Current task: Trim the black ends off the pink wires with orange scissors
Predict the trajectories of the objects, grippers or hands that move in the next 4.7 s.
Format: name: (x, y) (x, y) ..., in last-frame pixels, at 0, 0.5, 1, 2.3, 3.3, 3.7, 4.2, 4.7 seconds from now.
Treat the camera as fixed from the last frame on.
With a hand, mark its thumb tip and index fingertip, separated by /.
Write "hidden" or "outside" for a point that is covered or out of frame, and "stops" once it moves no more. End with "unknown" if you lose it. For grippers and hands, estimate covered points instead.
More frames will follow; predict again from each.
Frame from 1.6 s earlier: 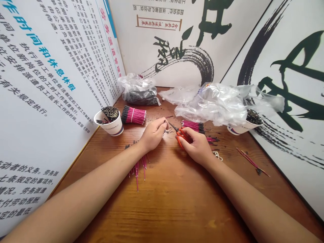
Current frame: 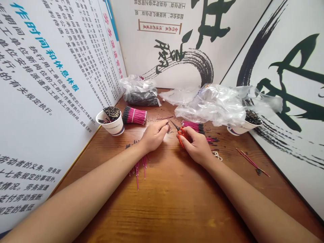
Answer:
left hand: (168, 125)/(167, 133) (166, 123)/(166, 131) (168, 124)/(166, 132) (167, 124)/(167, 133) (165, 123)/(160, 134) stops
right hand: (179, 136)/(179, 137) (178, 137)/(178, 136) (178, 137)/(178, 138) (178, 136)/(179, 136) (175, 142)/(185, 147) stops

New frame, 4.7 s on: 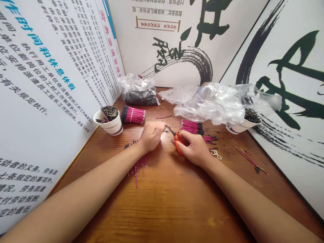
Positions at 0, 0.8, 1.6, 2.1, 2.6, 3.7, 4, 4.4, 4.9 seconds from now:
left hand: (163, 123)/(158, 133) (163, 123)/(157, 134) (166, 121)/(161, 132) (168, 123)/(169, 125) stops

